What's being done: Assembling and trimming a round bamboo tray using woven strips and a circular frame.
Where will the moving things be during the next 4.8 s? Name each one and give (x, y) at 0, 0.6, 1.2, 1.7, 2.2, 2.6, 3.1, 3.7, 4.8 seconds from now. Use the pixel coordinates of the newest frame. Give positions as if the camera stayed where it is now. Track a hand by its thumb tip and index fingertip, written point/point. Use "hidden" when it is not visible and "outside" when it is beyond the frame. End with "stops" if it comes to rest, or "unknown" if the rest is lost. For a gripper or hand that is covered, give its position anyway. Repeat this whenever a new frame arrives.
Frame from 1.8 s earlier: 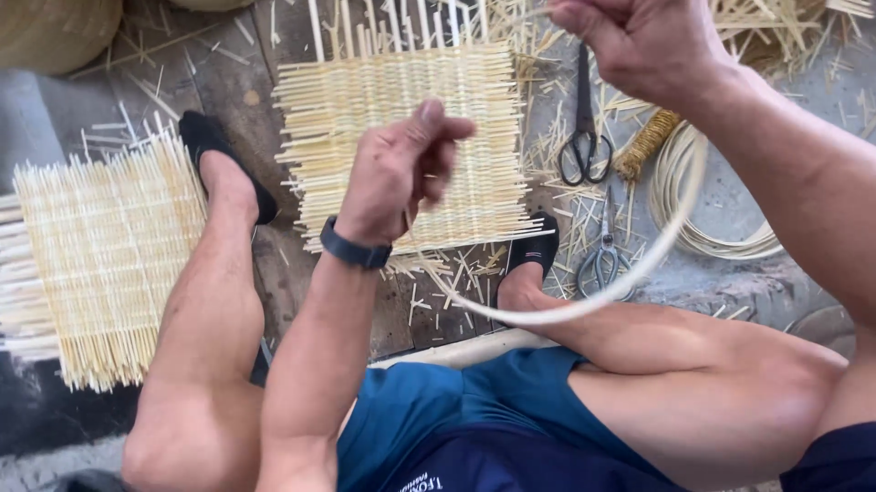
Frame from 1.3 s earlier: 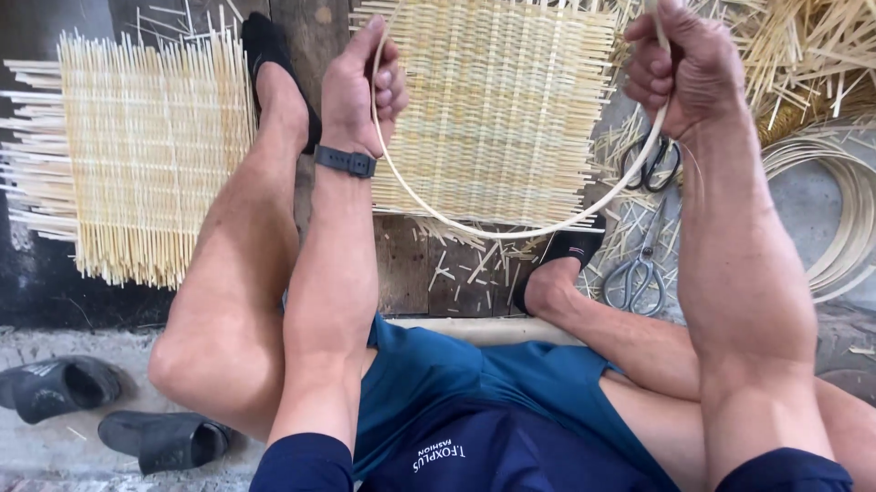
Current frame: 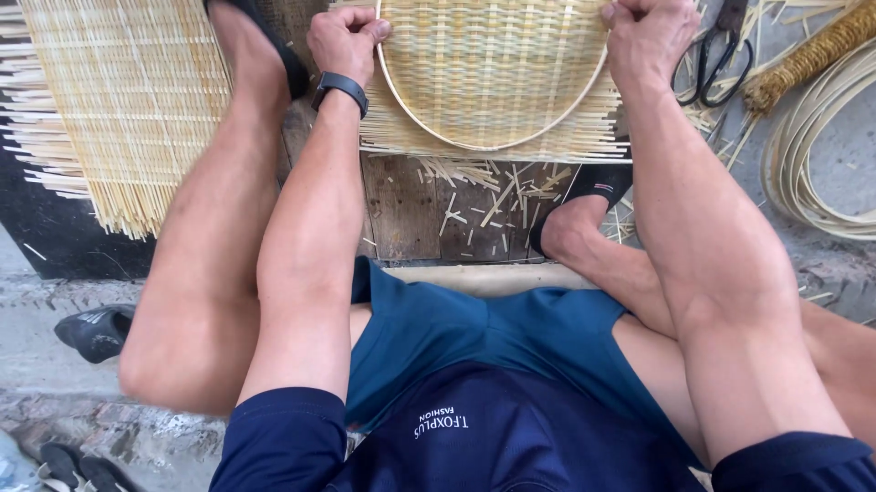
thin bamboo hoop: (493, 41) (501, 46) (502, 50) (502, 50) (506, 39) (506, 59) (497, 59) stops
woven bamboo mat (tray base): (493, 61) (493, 61) (493, 61) (493, 61) (493, 61) (493, 61) (503, 32) (502, 46) (495, 53)
left hand: (386, 26)/(375, 15) (393, 37)/(385, 29) (390, 43)/(383, 33) outside outside outside outside outside outside
right hand: (613, 7)/(619, 8) (612, 10)/(620, 3) (610, 37)/(620, 29) (612, 30)/(620, 20) (448, 163)/(460, 86) (445, 154)/(452, 99) outside outside outside

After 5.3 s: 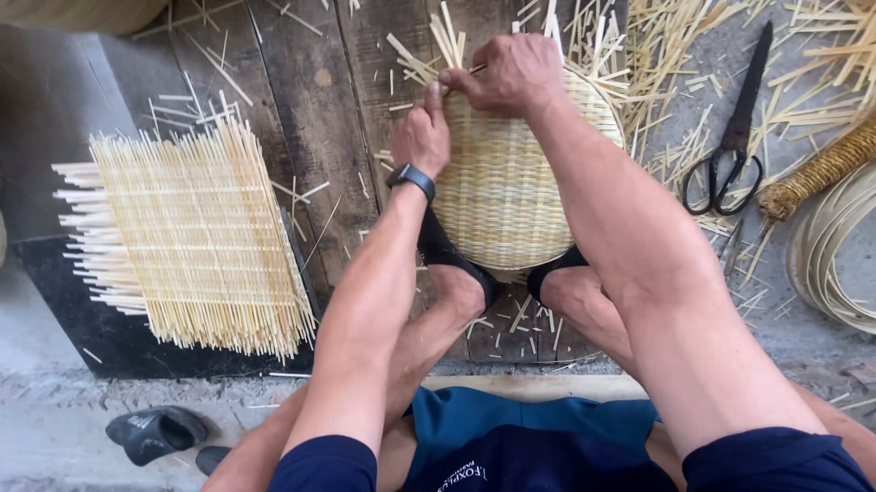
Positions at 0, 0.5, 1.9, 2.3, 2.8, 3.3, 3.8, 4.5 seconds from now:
thin bamboo hoop: (520, 167) (522, 145) (537, 145) (528, 149) (523, 154) (534, 161) (534, 162) (530, 174)
woven bamboo mat (tray base): (513, 171) (522, 145) (537, 142) (528, 146) (523, 154) (534, 158) (534, 159) (531, 171)
round wooden mold with two handles: hidden hidden (541, 144) (530, 148) (527, 157) (538, 161) (538, 162) (536, 174)
large black scissors: (735, 137) (735, 137) (735, 137) (728, 121) (715, 178) (681, 192) (668, 133) (656, 127)
left hand: (433, 84)/(440, 119) (396, 89)/(413, 103) (417, 140)/(428, 126) (583, 131)/(494, 120) (561, 189)/(494, 101) (578, 180)/(493, 119) (573, 185)/(493, 119) (546, 221)/(528, 118)
right hand: (439, 80)/(473, 70) (682, 47)/(711, 54) (689, 163)/(658, 146) (700, 167)/(750, 146) (688, 196)/(704, 213) (669, 219)/(706, 221) (674, 155)/(714, 150) (692, 136)/(713, 143)

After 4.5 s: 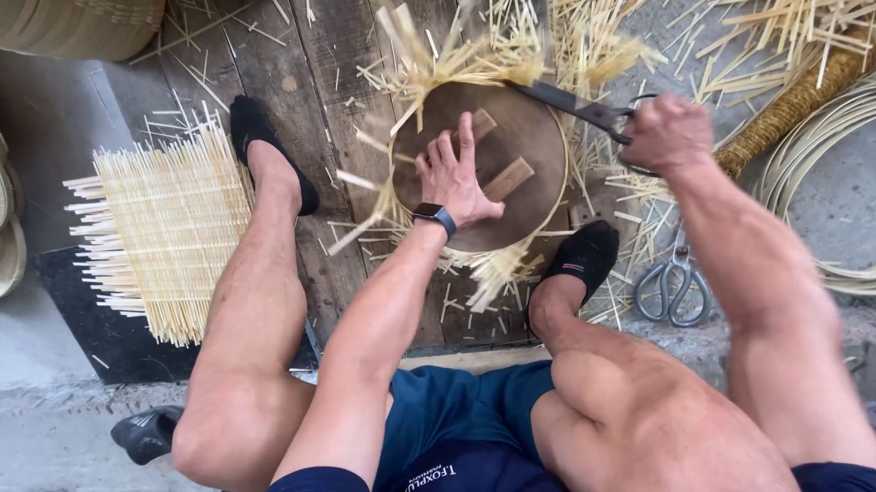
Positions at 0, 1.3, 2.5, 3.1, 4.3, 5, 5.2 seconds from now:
thin bamboo hoop: (479, 167) (470, 166) (464, 170) (455, 164) (470, 164) stops
woven bamboo mat (tray base): (479, 164) (470, 166) (464, 170) (455, 164) (470, 164) stops
round wooden mold with two handles: (479, 165) (470, 166) (463, 170) (454, 164) (470, 164) stops
large black scissors: (600, 116) (556, 109) (586, 118) (580, 113) (577, 125) (612, 99) (574, 117)
left hand: (497, 210)/(462, 113) (509, 138)/(420, 149) (500, 216)/(478, 134) (473, 203)/(487, 147) (511, 178)/(475, 124) (490, 198)/(490, 140) (470, 229)/(504, 174)
right hand: (634, 121)/(655, 126) (582, 120)/(617, 91) (614, 136)/(639, 137) (609, 128)/(638, 130) (613, 139)/(634, 147) (634, 123)/(665, 135) (599, 143)/(632, 121)

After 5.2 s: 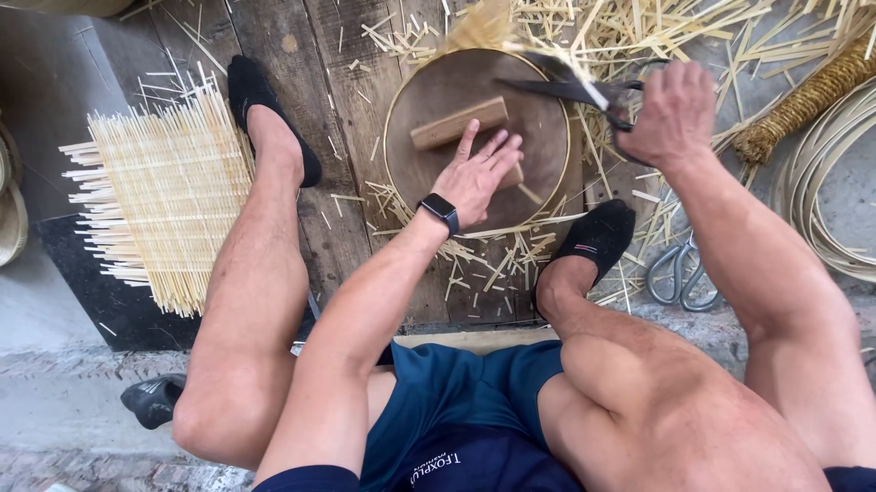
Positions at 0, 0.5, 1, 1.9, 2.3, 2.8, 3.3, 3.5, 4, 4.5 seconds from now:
thin bamboo hoop: (478, 144) (475, 149) (482, 153) (467, 165) (470, 170) (467, 166) (470, 168) (472, 169) (477, 172) (505, 122)
woven bamboo mat (tray base): (478, 144) (475, 149) (482, 153) (467, 165) (470, 170) (467, 166) (470, 168) (472, 169) (477, 172) (505, 122)
round wooden mold with two handles: (478, 144) (475, 149) (482, 153) (467, 165) (470, 170) (470, 166) (470, 168) (472, 169) (477, 172) (505, 122)
large black scissors: (597, 93) (590, 92) (592, 96) (581, 96) (734, 24) (731, 48) stops
left hand: (480, 211)/(518, 154) (514, 209)/(499, 186) (491, 219)/(489, 202) (445, 229)/(449, 210) (469, 222)/(461, 210) (511, 89)/(497, 84) (484, 70)/(473, 55) (391, 131)/(385, 128) (389, 174)/(385, 195) (438, 181)/(436, 186)
right hand: (621, 121)/(659, 98) (615, 101)/(653, 97) (638, 112)/(662, 115) (615, 106)/(645, 103) (707, 64)/(766, 57) (544, 164)/(558, 158) (543, 166)/(559, 167) (541, 196)/(560, 197) (545, 201)/(558, 204) (592, 154)/(598, 150)

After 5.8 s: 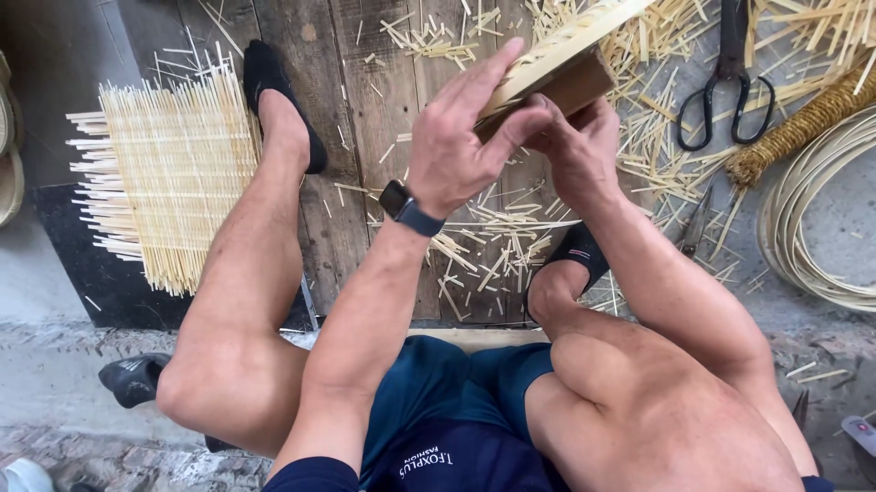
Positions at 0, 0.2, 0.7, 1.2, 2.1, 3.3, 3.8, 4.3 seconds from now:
thin bamboo hoop: (564, 49) (567, 16) (580, 4) (413, 69) (513, 123) outside hidden hidden
woven bamboo mat (tray base): (561, 44) (563, 13) (576, 4) (413, 69) (513, 123) outside hidden hidden
round wooden mold with two handles: (564, 79) (574, 49) (575, 56) (563, 172) hidden (528, 133) stops
left hand: (534, 125)/(512, 50) (537, 55)/(525, 2) (534, 24)/outside outside/(279, 38) (404, 99)/(405, 81) outside unknown
right hand: (538, 105)/(542, 84) (530, 84)/(535, 63) (548, 100)/(555, 67) (596, 217)/(576, 190) (600, 176)/(606, 160) (566, 216)/(574, 225) (576, 224)/(583, 231) (594, 209)/(592, 213)

